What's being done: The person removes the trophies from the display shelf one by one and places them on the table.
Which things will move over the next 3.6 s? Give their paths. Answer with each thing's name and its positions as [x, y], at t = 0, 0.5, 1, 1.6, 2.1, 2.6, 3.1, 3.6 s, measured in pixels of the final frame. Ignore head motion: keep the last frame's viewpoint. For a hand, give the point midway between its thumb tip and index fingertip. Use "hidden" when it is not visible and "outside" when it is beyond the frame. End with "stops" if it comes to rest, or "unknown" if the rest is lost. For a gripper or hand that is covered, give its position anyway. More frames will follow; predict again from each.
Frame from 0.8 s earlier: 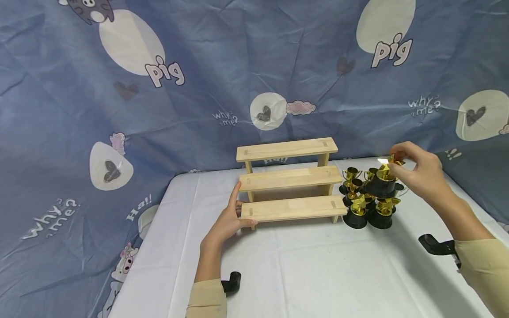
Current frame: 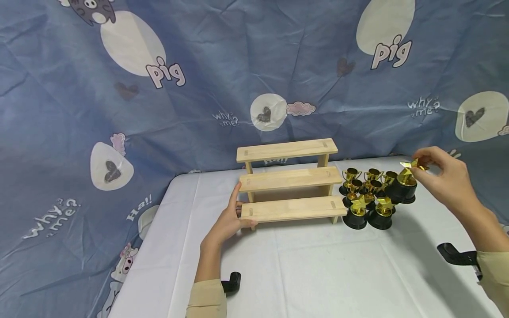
gold star trophy with black base: [406, 182] [416, 185] [423, 193] [415, 206] [411, 210] [409, 215] stops
right hand: [407, 163] [421, 164] [427, 173] [415, 186] [411, 194] [412, 200] stops

